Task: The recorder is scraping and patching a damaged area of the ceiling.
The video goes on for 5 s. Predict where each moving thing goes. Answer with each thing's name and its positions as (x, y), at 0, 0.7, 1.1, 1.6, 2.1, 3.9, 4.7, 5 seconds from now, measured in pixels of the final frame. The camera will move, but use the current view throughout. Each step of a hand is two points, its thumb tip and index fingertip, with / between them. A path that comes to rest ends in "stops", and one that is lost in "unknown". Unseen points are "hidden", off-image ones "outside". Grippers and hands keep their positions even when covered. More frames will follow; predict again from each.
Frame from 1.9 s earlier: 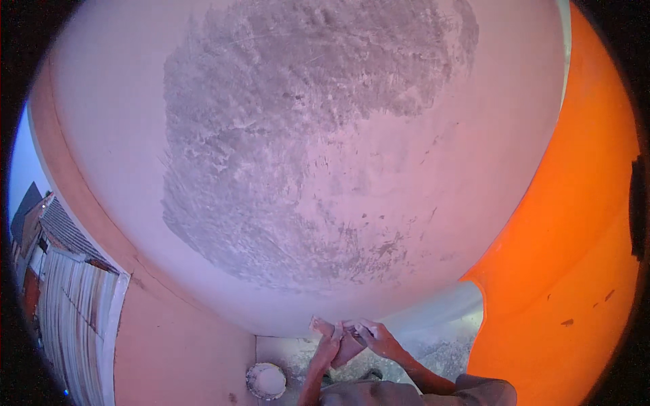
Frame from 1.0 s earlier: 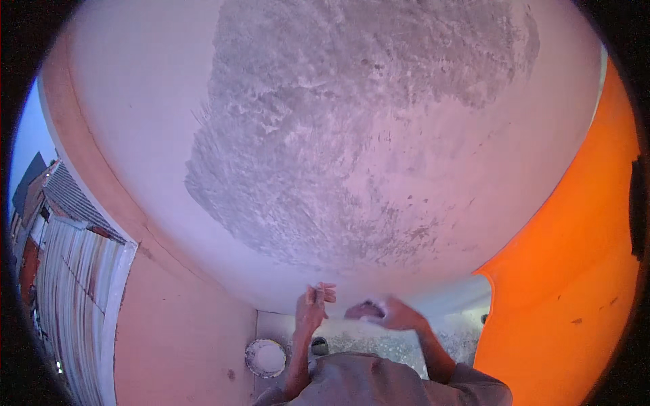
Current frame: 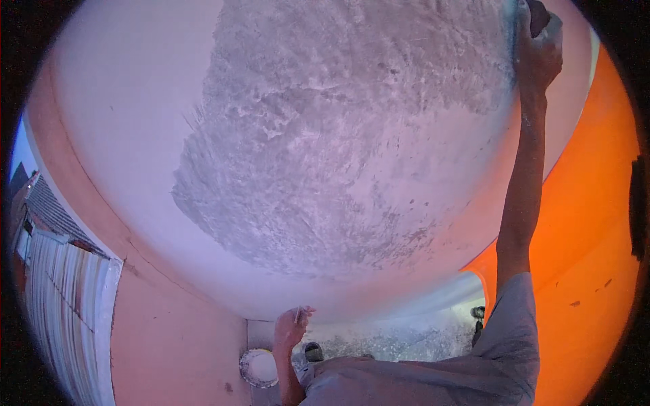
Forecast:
brown sandpaper sheet: (536, 17) (417, 121) (387, 178) (379, 200) (386, 186) (359, 216) (493, 117) (470, 117)
metal putty knife: (298, 316) (308, 313) (303, 314) (303, 314) (304, 315) (293, 303) (290, 295) (292, 301)
left hand: (306, 312)/(312, 311) (316, 310)/(322, 309) (309, 316)/(315, 313) (311, 311)/(316, 314) (312, 312)/(318, 315) (303, 301)/(307, 306) (299, 296)/(303, 300) (301, 303)/(305, 304)
right hand: (528, 6)/(544, 19) (413, 120)/(415, 115) (402, 177)/(393, 175) (399, 190)/(394, 190) (401, 180)/(390, 179) (369, 209)/(365, 200) (476, 94)/(483, 104) (461, 91)/(468, 105)

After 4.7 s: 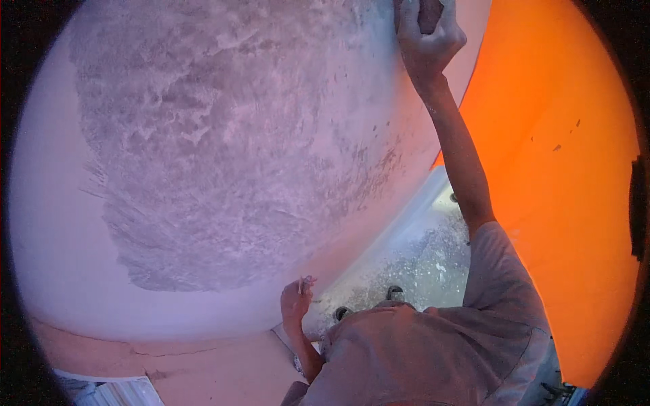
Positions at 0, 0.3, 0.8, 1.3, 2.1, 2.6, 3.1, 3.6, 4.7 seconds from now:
brown sandpaper sheet: (429, 14) (411, 19) (397, 37) (414, 213) (386, 253) (379, 242) (376, 253) stops
metal putty knife: (301, 286) (306, 290) (312, 290) (337, 280) (365, 264) (360, 264) (358, 267) (356, 266) (364, 270)
left hand: (309, 282)/(314, 282) (315, 286)/(319, 284) (317, 281)/(325, 285) (347, 275)/(354, 279) (378, 256)/(373, 253) (377, 256)/(373, 249) (372, 262)/(367, 253) (374, 255)/(371, 251) (381, 262)/(375, 256)
right hand: outside/(413, 5) outside/(404, 9) (382, 27)/(405, 19) (406, 213)/(408, 205) (393, 252)/(384, 227) (385, 256)/(380, 234) (384, 263)/(379, 246) (382, 261)/(379, 251) (385, 255)/(379, 244)

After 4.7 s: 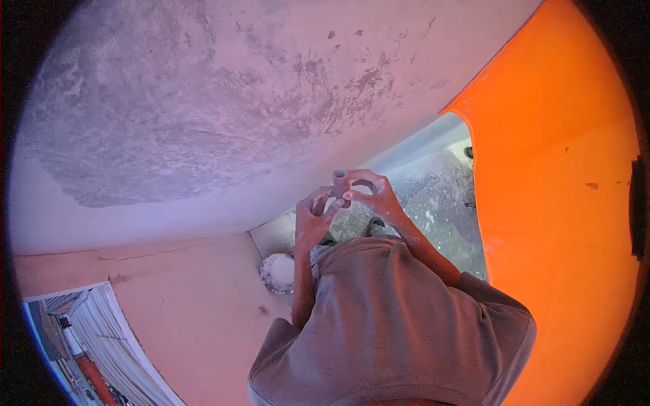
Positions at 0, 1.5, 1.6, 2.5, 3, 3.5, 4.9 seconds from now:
brown sandpaper sheet: (341, 187) (397, 100) (413, 81) outside (328, 46) (327, 105) (384, 233)
metal putty knife: (319, 204) (298, 202) (296, 204) (292, 196) (299, 205) (293, 219) (372, 222)
left hand: (340, 201)/(337, 191) (320, 197)/(317, 191) (316, 196)/(314, 191) (305, 191)/(306, 185) (312, 202)/(314, 195) (305, 213)/(308, 211) (385, 239)/(368, 211)
right hand: (347, 194)/(345, 178) (397, 99)/(401, 102) (417, 74)/(424, 81) outside (357, 42)/(337, 34) (355, 105)/(336, 97) (379, 215)/(380, 210)

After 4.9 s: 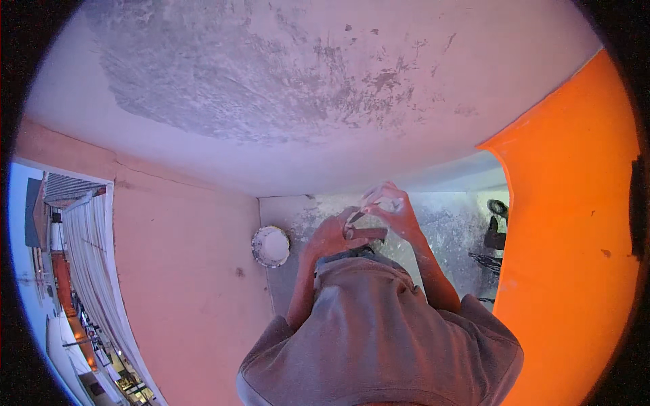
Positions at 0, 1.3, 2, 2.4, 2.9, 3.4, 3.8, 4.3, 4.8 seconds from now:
brown sandpaper sheet: (367, 233) (301, 192) (335, 155) (327, 149) (327, 146) (326, 146) (329, 154) stops
metal putty knife: (356, 215) (357, 169) (357, 159) (350, 151) (349, 149) (346, 146) (348, 153) (351, 156) (346, 151)
left hand: (365, 239)/(360, 208) (315, 195)/(309, 192) (349, 149)/(349, 150) (344, 143)/(344, 150) (343, 141)/(344, 145) (341, 142)/(338, 152) (343, 148)/(343, 155) (343, 150)/(341, 158) (342, 146)/(341, 152)
right hand: (365, 212)/(369, 208) (356, 170)/(355, 167) (361, 165)/(354, 177) (356, 165)/(360, 177) (352, 162)/(356, 173) (348, 159)/(354, 169) (350, 168)/(354, 178) (354, 168)/(359, 181) (348, 163)/(354, 175)

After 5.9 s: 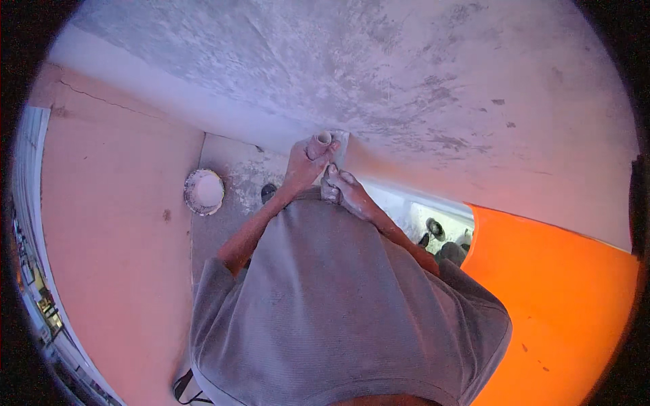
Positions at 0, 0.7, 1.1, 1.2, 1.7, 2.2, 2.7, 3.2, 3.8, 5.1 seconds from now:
brown sandpaper sheet: (319, 144) (332, 148) (327, 144) (324, 145) (335, 163) (343, 160) (340, 158) (339, 156) (327, 151) (349, 212)
metal putty knife: (339, 152) (348, 157) (344, 153) (344, 152) (345, 172) (349, 170) (351, 162) (347, 159) (342, 157) (392, 203)
left hand: (337, 146)/(329, 150) (347, 151)/(337, 150) (343, 145)/(334, 148) (343, 147)/(332, 151) (349, 167)/(339, 165) (355, 166)/(346, 164) (354, 159)/(344, 160) (355, 156)/(345, 157) (347, 152)/(338, 156) (366, 208)/(363, 212)
right hand: (330, 170)/(330, 182) (338, 171)/(331, 184) (332, 164)/(330, 175) (331, 166)/(326, 177) (318, 194)/(319, 193) (321, 191)/(318, 203) (326, 191)/(325, 190) (335, 189)/(324, 174) (316, 188)/(317, 194) (390, 230)/(386, 225)

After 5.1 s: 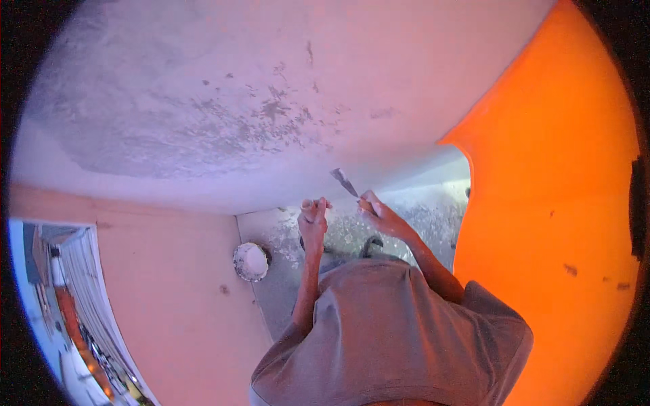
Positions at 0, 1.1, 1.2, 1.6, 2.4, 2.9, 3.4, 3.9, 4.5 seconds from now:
brown sandpaper sheet: (309, 210) (236, 239) (232, 240) (224, 227) (215, 191) (212, 191) stops
metal putty knife: (346, 185) (248, 221) (245, 228) (231, 221) (211, 185) (210, 186) (212, 184) stops
left hand: (320, 200)/(323, 205) (238, 231)/(245, 222) (232, 230)/(240, 222) (226, 220)/(232, 221) (217, 184)/(224, 184) (214, 186)/(220, 186) (216, 183)/(220, 186) (212, 181)/(218, 190) (209, 183)/(217, 188)
right hand: (358, 209)/(357, 206) (268, 238)/(270, 229) (263, 239)/(266, 227) (238, 223)/(243, 232) (209, 191)/(214, 195) (208, 196)/(214, 202) (214, 191)/(218, 194) (218, 196)/(223, 200) (218, 199)/(222, 202)

